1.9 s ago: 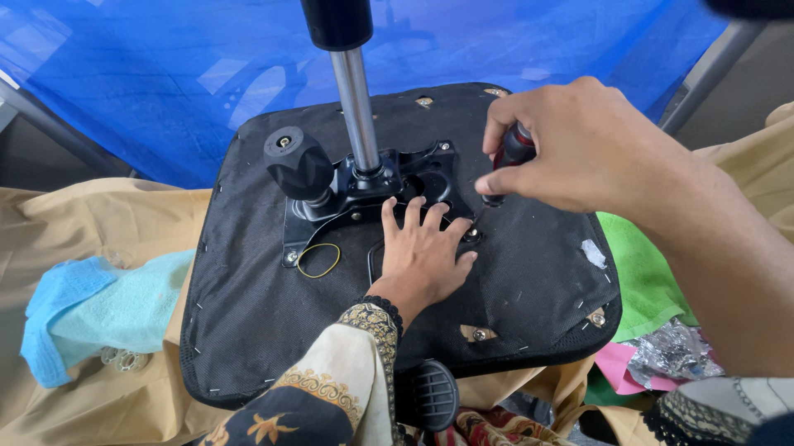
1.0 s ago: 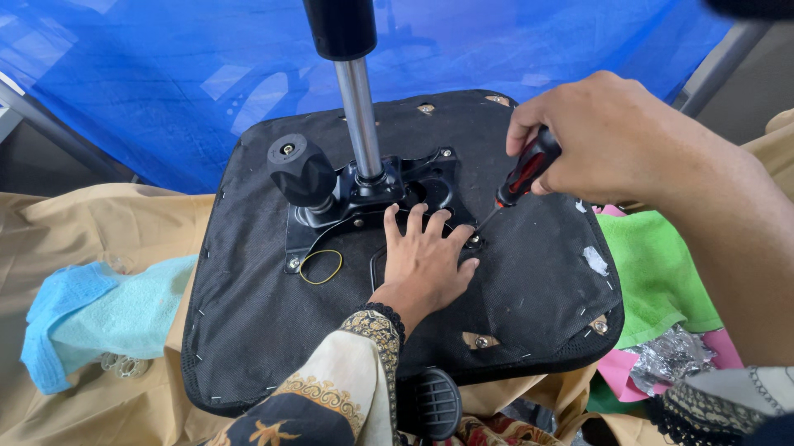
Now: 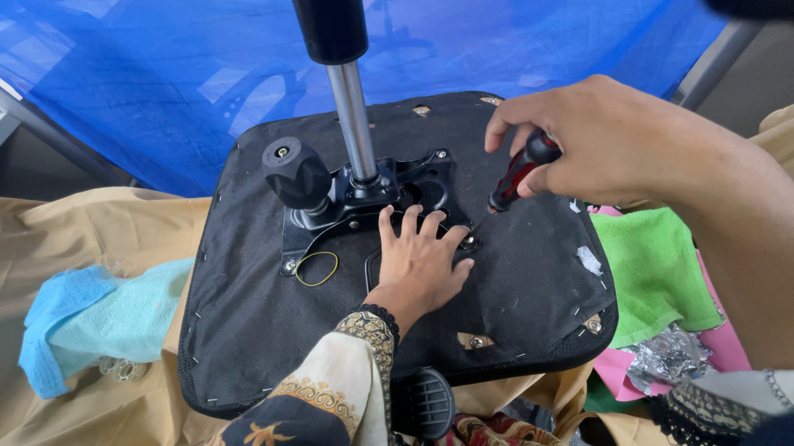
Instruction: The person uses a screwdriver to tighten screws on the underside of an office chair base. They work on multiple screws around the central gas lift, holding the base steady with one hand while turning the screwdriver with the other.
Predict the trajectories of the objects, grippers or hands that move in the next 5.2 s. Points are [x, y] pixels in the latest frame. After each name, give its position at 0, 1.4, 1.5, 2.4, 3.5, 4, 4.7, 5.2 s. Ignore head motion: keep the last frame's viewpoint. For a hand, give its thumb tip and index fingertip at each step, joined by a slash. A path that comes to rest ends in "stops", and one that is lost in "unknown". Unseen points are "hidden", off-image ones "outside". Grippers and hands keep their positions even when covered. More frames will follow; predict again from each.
red and black screwdriver: [514, 181] [509, 179] [506, 184] [492, 179] [511, 186] [514, 202] [492, 183] [491, 195]
right hand: [537, 189]/[515, 151] [521, 195]/[500, 157] [526, 189]/[483, 155] [499, 195]/[493, 140] [545, 189]/[486, 157] [508, 168]/[554, 181] [480, 207]/[469, 137] [484, 181]/[507, 157]

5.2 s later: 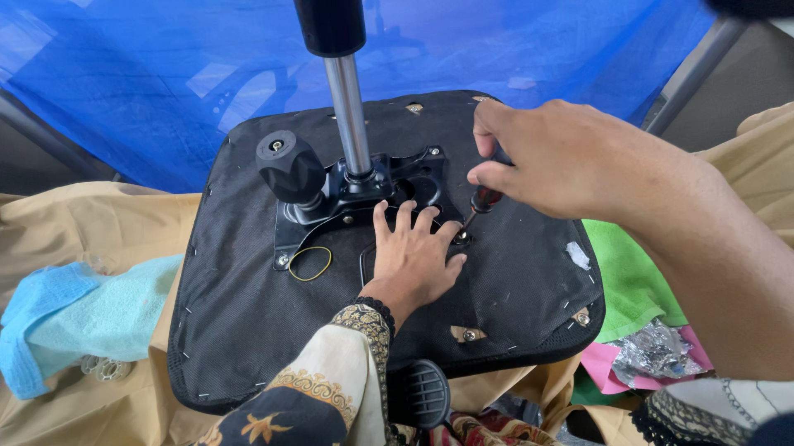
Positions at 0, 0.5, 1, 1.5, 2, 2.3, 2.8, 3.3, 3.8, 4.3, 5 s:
red and black screwdriver: [488, 192] [493, 179] [501, 194] [504, 175] [496, 190] [498, 178] [501, 183] [491, 191] [498, 179] [511, 188] [500, 176]
right hand: [481, 178]/[503, 154] [491, 193]/[497, 155] [507, 190]/[517, 186] [502, 192]/[511, 148] [485, 179]/[510, 148] [497, 186]/[500, 160] [496, 211]/[505, 115] [482, 172]/[500, 124] [513, 191]/[494, 141] [500, 155]/[536, 145] [514, 188]/[474, 148]

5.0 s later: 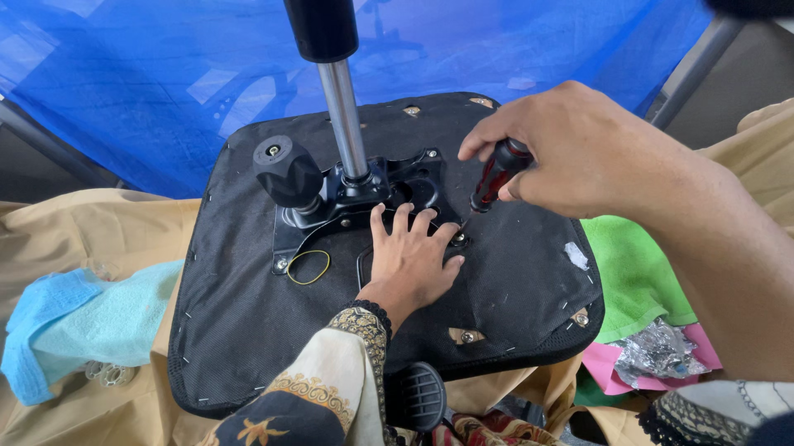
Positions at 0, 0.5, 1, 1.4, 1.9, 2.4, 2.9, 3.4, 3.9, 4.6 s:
red and black screwdriver: [495, 177] [499, 182] [494, 174] [493, 177] [477, 179] [486, 180] [478, 176] [460, 186] [454, 187] [468, 172]
right hand: [508, 190]/[468, 150] [488, 143]/[533, 119] [497, 185]/[505, 141] [507, 187]/[499, 158] [504, 185]/[480, 161] [485, 165]/[501, 125] [463, 178]/[471, 84] [437, 163]/[453, 109] [440, 198]/[459, 86] [468, 146]/[477, 108]

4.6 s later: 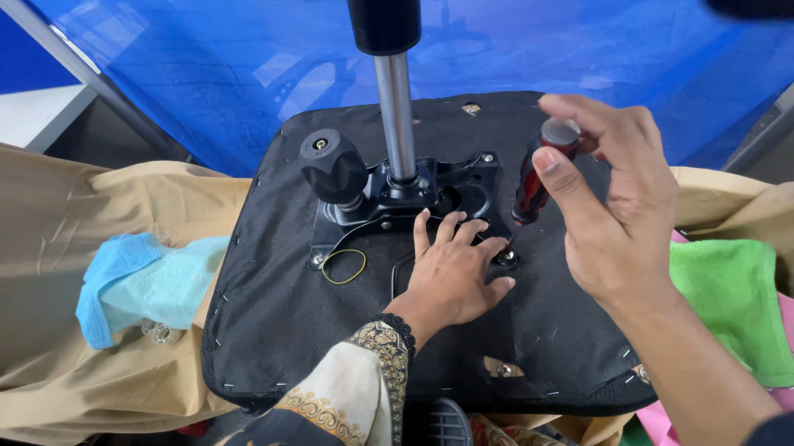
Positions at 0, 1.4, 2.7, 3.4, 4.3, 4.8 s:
red and black screwdriver: [535, 186] [560, 184] [555, 186] [544, 193] stops
right hand: [539, 155]/[556, 109] [611, 139]/[589, 107] [605, 133]/[575, 111] [560, 145]/[569, 105] [574, 155]/[555, 114] [570, 155]/[577, 101]

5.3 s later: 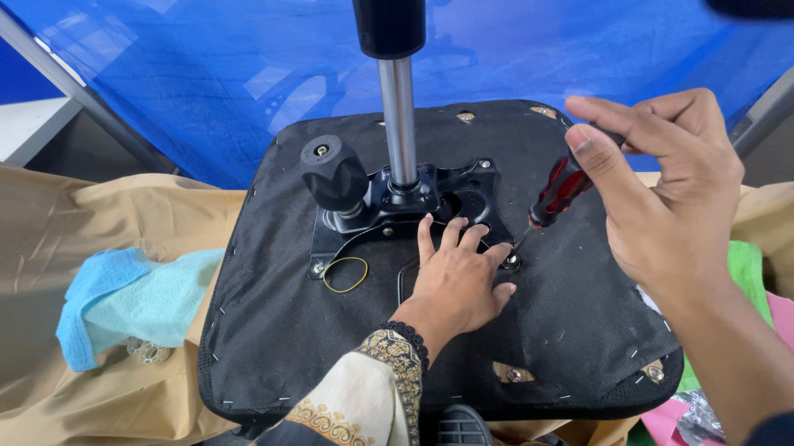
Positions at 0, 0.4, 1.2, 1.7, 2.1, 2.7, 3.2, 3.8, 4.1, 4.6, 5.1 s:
right hand: [570, 137]/[584, 105] [603, 143]/[574, 113] [550, 153]/[559, 118] [610, 141]/[570, 113] [606, 136]/[579, 106] [581, 140]/[550, 122] [586, 145]/[584, 107] [565, 155]/[572, 104] [579, 152]/[558, 119] [588, 151]/[574, 109] [548, 153]/[559, 114]

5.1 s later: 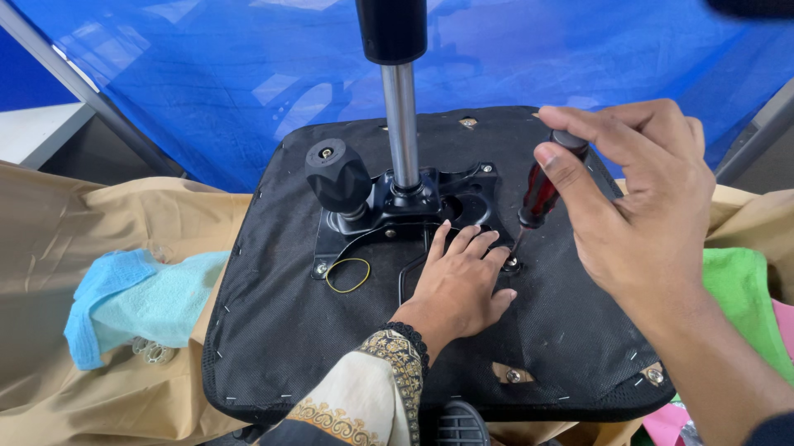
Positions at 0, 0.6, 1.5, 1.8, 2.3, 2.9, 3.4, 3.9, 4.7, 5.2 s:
left hand: [509, 297]/[504, 249] [511, 296]/[503, 250] [509, 298]/[502, 251] [511, 299]/[501, 249] [510, 300]/[500, 250] [511, 300]/[503, 248] [509, 289]/[486, 232] stops
right hand: [543, 158]/[555, 120] [556, 157]/[559, 122] [576, 152]/[542, 126] [541, 148]/[555, 107] [531, 150]/[543, 119] [545, 157]/[547, 124] [566, 150]/[575, 115] [557, 151]/[562, 116] [561, 142]/[571, 100] [555, 150]/[558, 119]

